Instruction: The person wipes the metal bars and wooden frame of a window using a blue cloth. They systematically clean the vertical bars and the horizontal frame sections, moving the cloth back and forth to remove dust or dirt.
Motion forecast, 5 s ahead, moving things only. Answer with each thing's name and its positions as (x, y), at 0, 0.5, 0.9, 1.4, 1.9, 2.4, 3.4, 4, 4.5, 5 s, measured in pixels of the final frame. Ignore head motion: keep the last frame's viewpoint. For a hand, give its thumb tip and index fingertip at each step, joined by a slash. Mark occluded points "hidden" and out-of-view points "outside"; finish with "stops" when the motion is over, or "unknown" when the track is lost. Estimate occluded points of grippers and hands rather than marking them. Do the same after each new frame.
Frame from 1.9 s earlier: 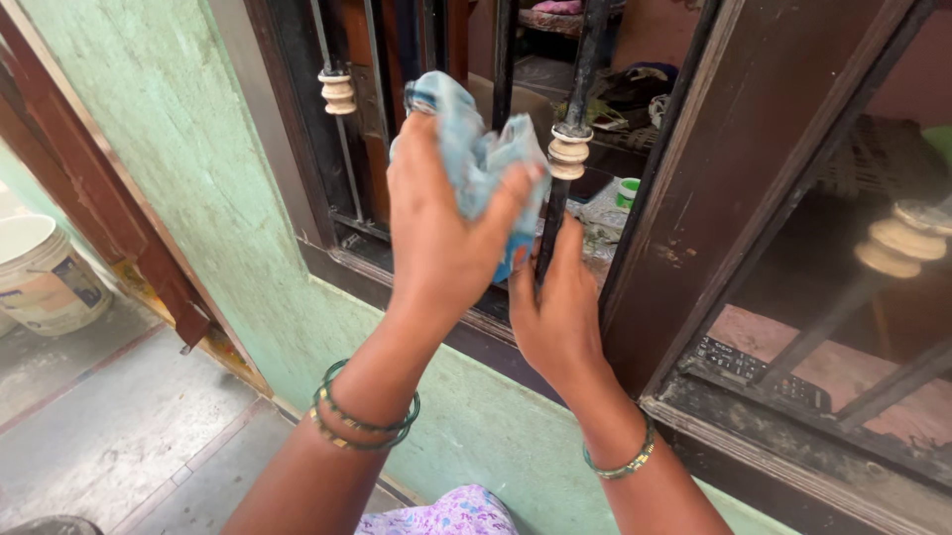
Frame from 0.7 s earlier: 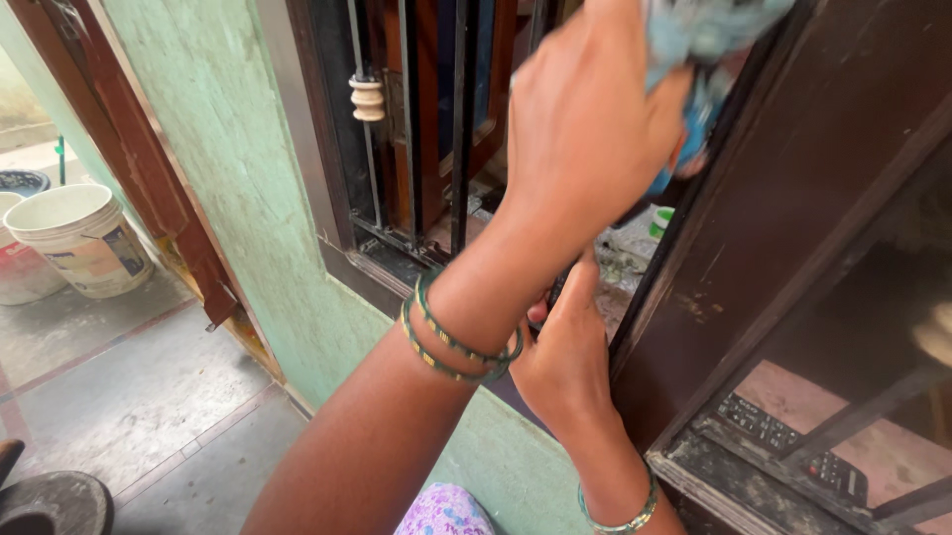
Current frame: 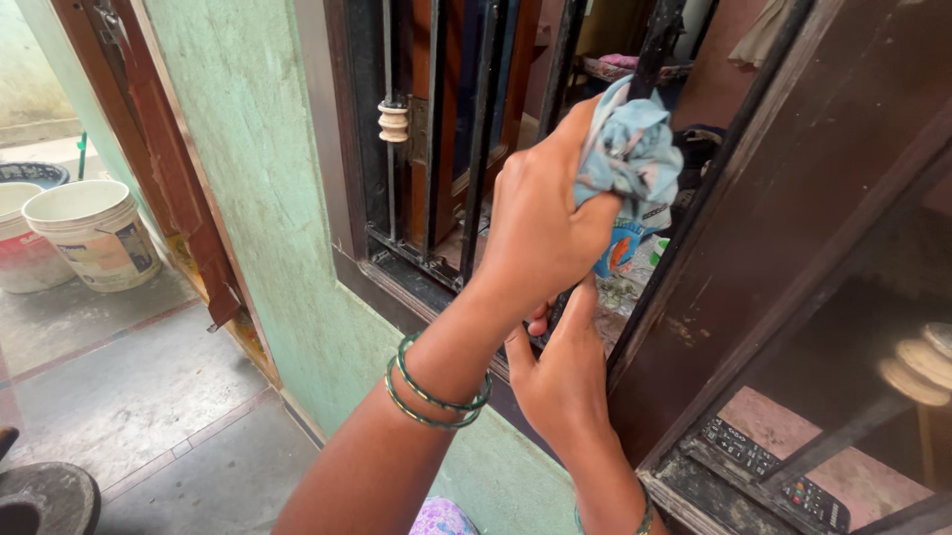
blue patterned cloth: (629, 166) (578, 274) (578, 276) (567, 303) (551, 312) (590, 41) (420, 155) (485, 124) (454, 252) (454, 33)
left hand: (598, 190)/(619, 101) (572, 295)/(576, 262) (576, 293)/(580, 275) (555, 323)/(556, 305) (527, 344)/(543, 294) (575, 43)/(562, 23) (463, 180)/(466, 161) (485, 162)/(490, 133) (449, 270)/(450, 241) (457, 51)/(451, 30)
right hand: (506, 319)/(570, 263) (510, 364)/(517, 352) (526, 393)/(551, 341) (545, 429)/(569, 355) (570, 160)/(606, 108) (570, 153)/(606, 107) (565, 174)/(604, 128) (561, 171)/(601, 131) (555, 169)/(596, 134) (565, 176)/(609, 137)

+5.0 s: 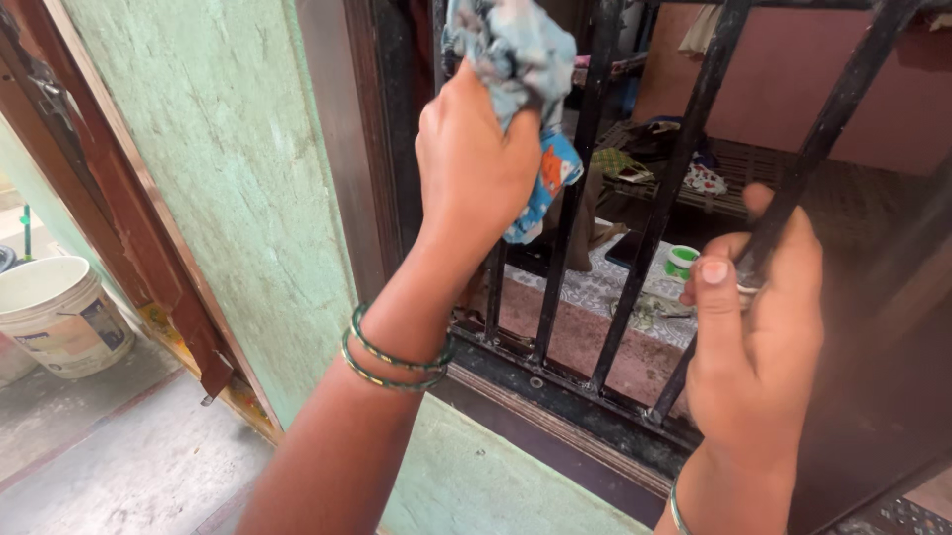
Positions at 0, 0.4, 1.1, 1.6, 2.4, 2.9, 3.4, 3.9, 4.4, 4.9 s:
blue patterned cloth: (518, 86) (499, 179) (404, 233) (450, 103) (445, 227) (446, 234) (437, 290) (471, 326) (625, 186) (572, 237)
left hand: (524, 108)/(512, 83) (511, 219)/(504, 199) (446, 241)/(430, 217) (449, 114)/(442, 95) (481, 266)/(415, 222) (470, 249)/(442, 219) (453, 300)/(417, 260) (453, 309)/(443, 269) (578, 256)/(523, 178) (534, 288)/(541, 231)
right hand: (711, 254)/(752, 198) (723, 245)/(760, 199) (716, 252)/(749, 205) (725, 240)/(761, 197) (719, 246)/(760, 200) (538, 319)/(616, 271) (515, 281)/(543, 240) (502, 404)/(542, 338) (650, 253)/(659, 207) (549, 299)/(591, 240)

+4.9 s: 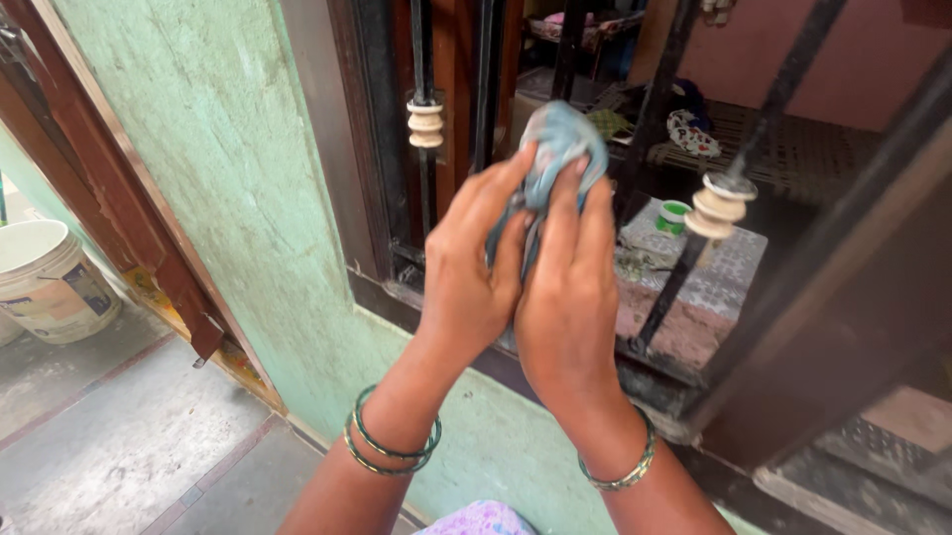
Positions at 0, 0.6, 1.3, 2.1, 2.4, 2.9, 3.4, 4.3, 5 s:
blue patterned cloth: (558, 160) (481, 71) (463, 313) (545, 293) (574, 294) (616, 197) (603, 244) (528, 212) (478, 187)
left hand: (520, 216)/(524, 151) (449, 109)/(434, 6) (450, 289)/(454, 240) (558, 312)/(547, 258) (564, 296)/(543, 236) (633, 202)/(618, 182) (625, 259)/(610, 241) (535, 199)/(534, 192) (496, 182)/(474, 164)
right hand: (535, 228)/(577, 165) (534, 104)/(514, 32) (498, 301)/(478, 258) (549, 280)/(544, 239) (613, 291)/(612, 258) (666, 279)/(723, 248) (674, 277)/(705, 234) (663, 279)/(683, 240) (654, 272)/(674, 232)

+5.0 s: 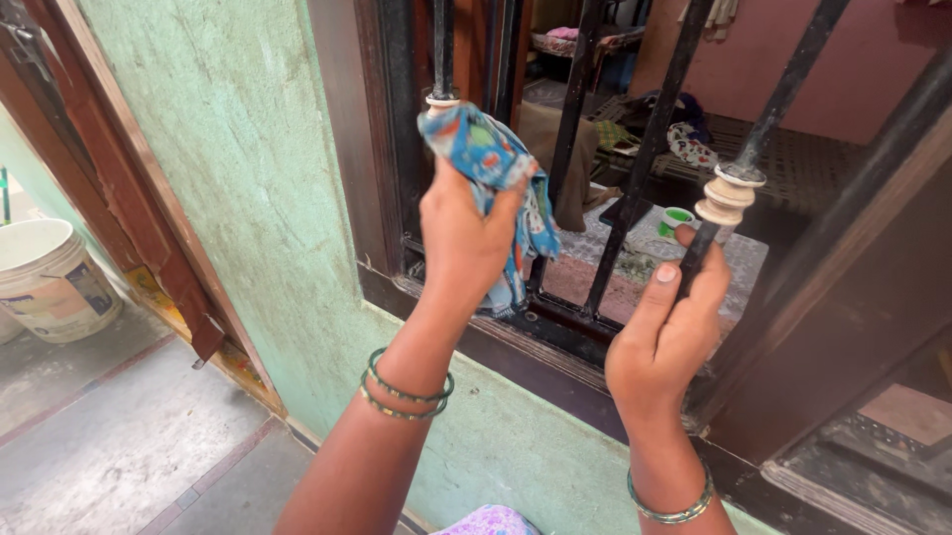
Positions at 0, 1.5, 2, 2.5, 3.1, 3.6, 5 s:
blue patterned cloth: (494, 186) (498, 386) (525, 367) (429, 166) (433, 193) (426, 183) (445, 167)
left hand: (512, 180)/(490, 163) (509, 379)/(473, 297) (539, 459)/(506, 343) (438, 146)/(395, 125) (442, 163)/(442, 146) (417, 158)/(395, 134) (433, 160)/(401, 120)
right hand: (670, 268)/(689, 229) (543, 344)/(540, 328) (561, 328)/(552, 319) (550, 241)/(586, 197) (583, 217)/(593, 199) (571, 223)/(584, 215) (576, 226)/(589, 218)

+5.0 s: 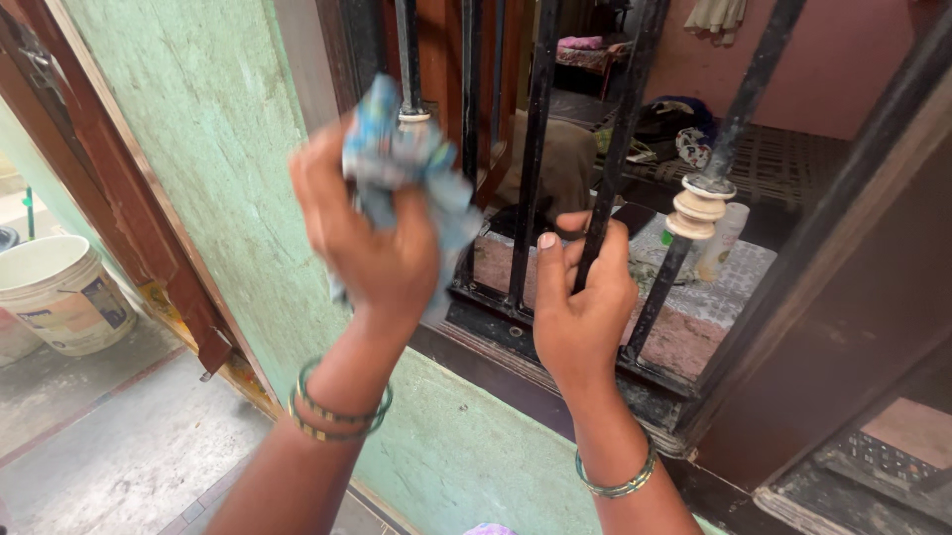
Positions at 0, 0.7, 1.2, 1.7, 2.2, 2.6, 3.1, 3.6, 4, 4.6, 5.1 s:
blue patterned cloth: (408, 178) (449, 114) (439, 170) (449, 256) (497, 324) (512, 349) (462, 334) (387, 305) (381, 284) (447, 311) (513, 351)
left hand: (396, 171)/(359, 131) (485, 63)/(447, 39) (479, 138)/(447, 112) (475, 243)/(451, 227) (504, 322)/(474, 301) (481, 342)/(447, 316) (440, 338)/(397, 304) (387, 343)/(374, 322) (397, 330)/(398, 273) (474, 362)/(483, 309) (517, 363)/(519, 326)
right hand: (548, 237)/(562, 228) (546, 231)/(563, 218) (545, 236)/(561, 223) (541, 239)/(565, 217) (484, 417)/(542, 386) (558, 393)/(549, 374) (482, 376)/(507, 336) (419, 320)/(426, 299) (413, 298)/(421, 279) (510, 346)/(510, 332) (547, 367)/(554, 341)

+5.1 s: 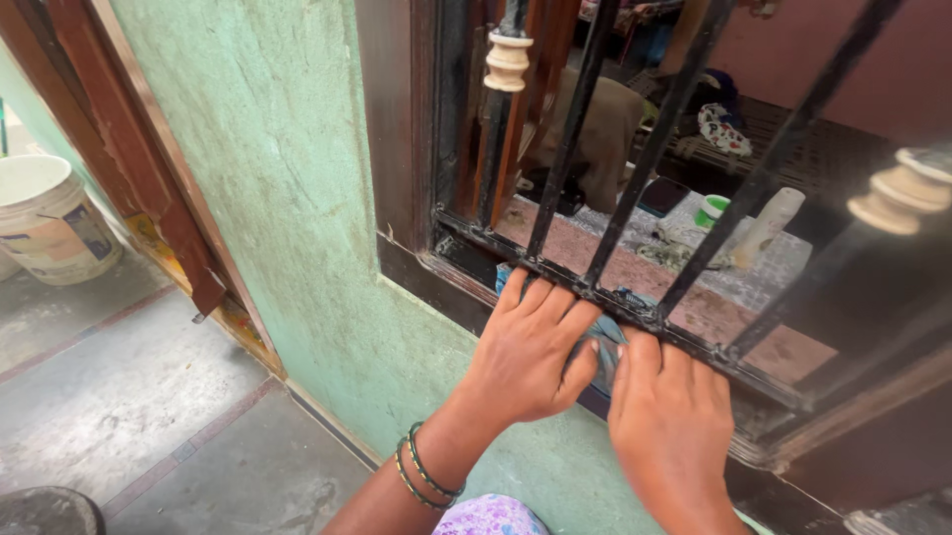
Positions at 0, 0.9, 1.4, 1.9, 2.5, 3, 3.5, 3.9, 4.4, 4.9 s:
blue patterned cloth: (583, 330) (565, 302) (614, 353) (484, 260) (633, 363) (579, 327) (497, 274) (627, 364) (540, 308) (517, 290)
left hand: (591, 346)/(598, 303) (576, 322)/(575, 304) (604, 346)/(610, 311) (475, 262)/(481, 239) (616, 359)/(629, 330) (562, 322)/(568, 304) (492, 267)/(494, 250) (615, 361)/(626, 333) (532, 294)/(532, 274) (513, 283)/(515, 264)
right hand: (620, 352)/(631, 323) (609, 353)/(605, 324) (613, 391)/(645, 338) (495, 288)/(503, 254) (662, 401)/(665, 357) (595, 362)/(606, 326) (517, 301)/(520, 276) (646, 395)/(663, 365) (558, 338)/(564, 304) (547, 321)/(544, 282)

